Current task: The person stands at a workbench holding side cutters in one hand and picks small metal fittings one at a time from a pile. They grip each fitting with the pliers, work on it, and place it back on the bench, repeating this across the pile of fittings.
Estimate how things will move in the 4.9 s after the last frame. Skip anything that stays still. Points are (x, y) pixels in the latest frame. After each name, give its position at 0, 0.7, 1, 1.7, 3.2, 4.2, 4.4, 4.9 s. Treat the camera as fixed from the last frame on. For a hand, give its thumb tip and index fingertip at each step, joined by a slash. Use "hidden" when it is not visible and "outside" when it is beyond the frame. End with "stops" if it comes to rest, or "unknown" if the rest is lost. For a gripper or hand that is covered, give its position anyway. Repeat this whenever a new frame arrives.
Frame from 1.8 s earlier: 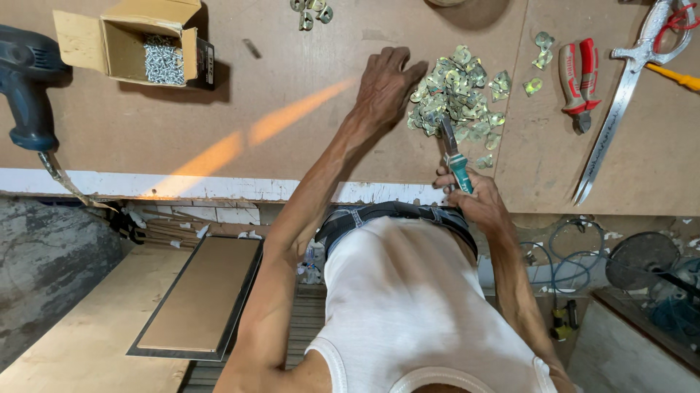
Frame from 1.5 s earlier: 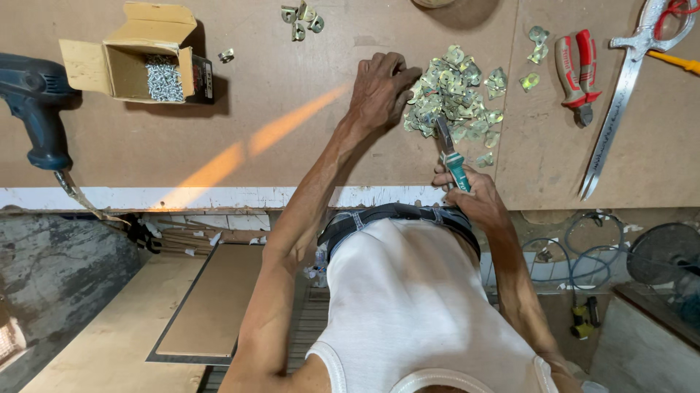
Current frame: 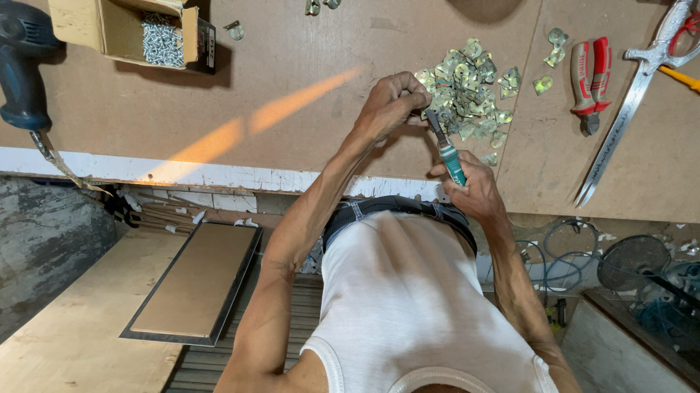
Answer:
teal-handled pliers: (448, 155) (431, 156) (457, 159) (445, 153) (441, 155) (441, 162) (437, 161) (447, 162)
small metal fitting: (425, 112) (367, 64) hidden hidden hidden hidden hidden hidden
small metal fitting: hidden hidden hidden hidden (427, 106) (435, 120) (433, 121) (345, 19)
left hand: (426, 96)/(424, 99) (362, 65)/(370, 61) (410, 74)/(410, 60) (409, 98)/(426, 80) (421, 91)/(423, 101) (436, 121)/(438, 106) (420, 133)/(433, 114) (386, 76)/(385, 55)
right hand: (450, 183)/(437, 170) (434, 194)/(421, 181) (449, 197)/(442, 170) (440, 192)/(430, 171) (437, 190)/(428, 169) (443, 188)/(430, 182) (436, 191)/(424, 186) (441, 193)/(431, 184)

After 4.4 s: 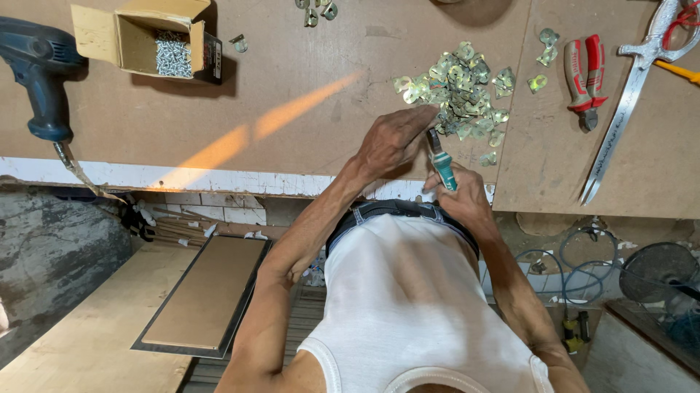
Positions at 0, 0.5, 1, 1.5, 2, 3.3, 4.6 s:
teal-handled pliers: (441, 160) (451, 161) (446, 160) (442, 158) (448, 159) (540, 201) (529, 195)
small metal fitting: (434, 118) (345, 24) (429, 40) stops
small metal fitting: hidden hidden (392, 78) (419, 111) (428, 113) (448, 44) (448, 44)
left hand: (421, 130)/(433, 111) (386, 77)/(384, 57) (400, 80)/(400, 78) (413, 96)/(413, 111) (430, 106)/(430, 112) (506, 126)/(506, 117) (488, 137)/(485, 126)
right hand: (441, 190)/(428, 186) (446, 193)/(436, 184) (443, 194)/(431, 178) (442, 194)/(431, 175) (448, 186)/(435, 182) (533, 240)/(521, 222) (521, 230)/(514, 198)

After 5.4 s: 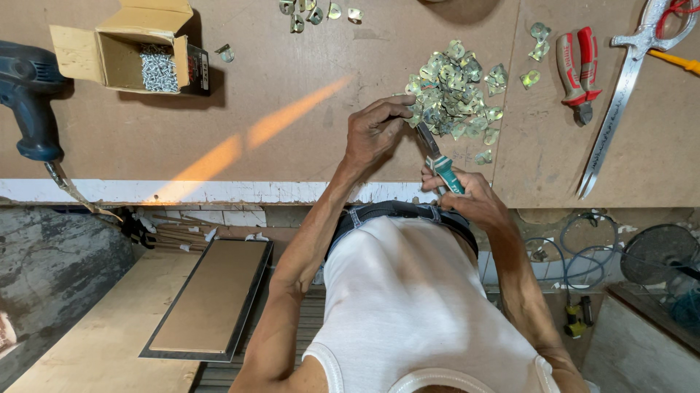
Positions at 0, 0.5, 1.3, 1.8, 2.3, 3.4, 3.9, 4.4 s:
teal-handled pliers: (441, 165) (437, 167) (371, 140) (370, 141) (382, 135) (379, 130) (379, 129) (374, 135)
small metal fitting: (415, 118) (412, 120) (302, 62) (311, 66) outside outside stops
left hand: (404, 121)/(411, 112) (404, 123)/(411, 105) (335, 83)/(336, 96) (336, 107)/(347, 87) (329, 63)/(334, 47) (336, 59)/(339, 70) (346, 65)/(344, 76) (345, 95)/(351, 71)
right hand: (444, 203)/(427, 187) (442, 200)/(427, 192) (378, 168)/(363, 164) (373, 164)/(361, 164) (383, 167)/(372, 161) (378, 164)/(364, 147) (380, 155)/(367, 147) (377, 159)/(362, 157)

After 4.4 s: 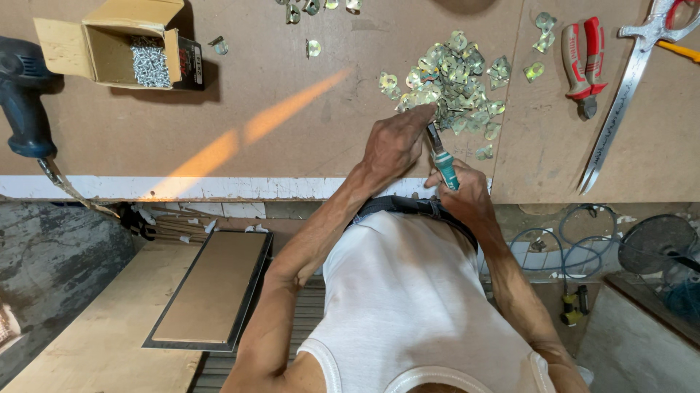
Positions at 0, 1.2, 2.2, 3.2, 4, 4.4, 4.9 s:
small metal fitting: (431, 116) (272, 40) stops
small metal fitting: hidden (400, 106) (422, 112) (235, 7) stops
left hand: (421, 124)/(431, 102) (396, 87)/(399, 99) (423, 116)/(420, 118) (394, 96)/(386, 89) (387, 85)/(388, 76) (396, 69)/(404, 56) (389, 86)/(387, 76)

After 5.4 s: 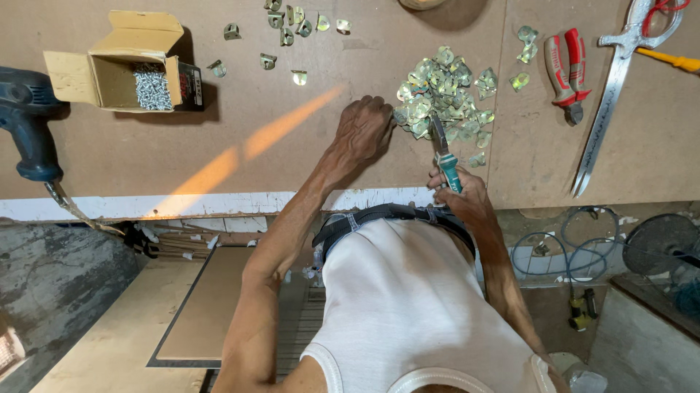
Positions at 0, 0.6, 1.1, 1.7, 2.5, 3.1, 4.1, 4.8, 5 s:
teal-handled pliers: (446, 162) (446, 165) (435, 169) (438, 170) (422, 169) (451, 170) (433, 175) stops
small metal fitting: (395, 114) (394, 120) (410, 118) (419, 125) (394, 119) (272, 77) stops
small metal fitting: hidden hidden hidden hidden hidden (403, 110) (401, 137) (403, 136) (406, 133)
left hand: (389, 121)/(386, 112) (397, 127)/(387, 120) (400, 110)/(408, 117) (413, 119)/(420, 125) (394, 128)/(398, 109) (401, 117)/(397, 109) (399, 128)/(408, 126) (407, 134)/(414, 121) (411, 144)/(413, 131)
right hand: (440, 195)/(433, 180) (440, 197)/(433, 184) (434, 203)/(424, 187) (439, 193)/(427, 188) (430, 201)/(418, 193) (447, 203)/(438, 193) (442, 203)/(426, 189) stops

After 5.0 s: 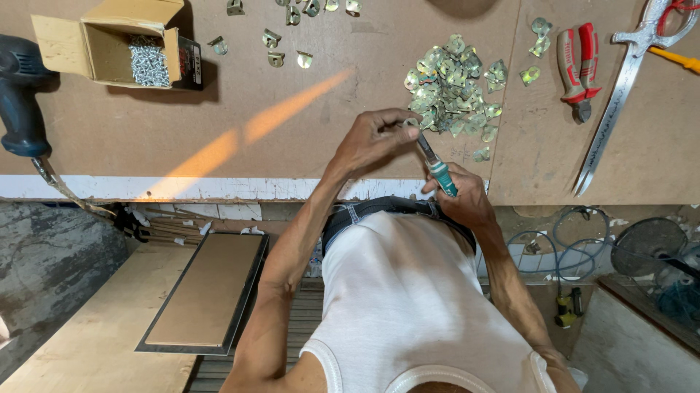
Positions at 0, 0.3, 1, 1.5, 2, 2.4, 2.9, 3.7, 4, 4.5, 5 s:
teal-handled pliers: (437, 169) (435, 167) (463, 156) (442, 166) (440, 164) (437, 170) (429, 175) (431, 168) (428, 167) (426, 157) (418, 166)
small metal fitting: (411, 124) (417, 129) (322, 62) stops
small metal fitting: hidden hidden (404, 113) (391, 114) (396, 114) (402, 129) (396, 144) (411, 127) (410, 126) (406, 118) (325, 114)
left hand: (416, 136)/(418, 122) (419, 134)/(423, 118) (392, 117)/(380, 102) (393, 111)/(397, 110) (399, 121)/(404, 109) (398, 126)/(414, 107) (392, 143)/(415, 98) (415, 119)/(419, 118) (414, 122)/(414, 111) (408, 128)/(408, 101) (333, 116)/(334, 107)
right hand: (442, 189)/(428, 188) (440, 187)/(427, 188) (455, 188)/(446, 177) (442, 200)/(430, 186) (443, 197)/(429, 185) (446, 198)/(429, 185) (443, 197)/(426, 193) (436, 190)/(420, 187) (432, 187)/(419, 186) (433, 185)/(417, 180) (427, 195)/(413, 184)

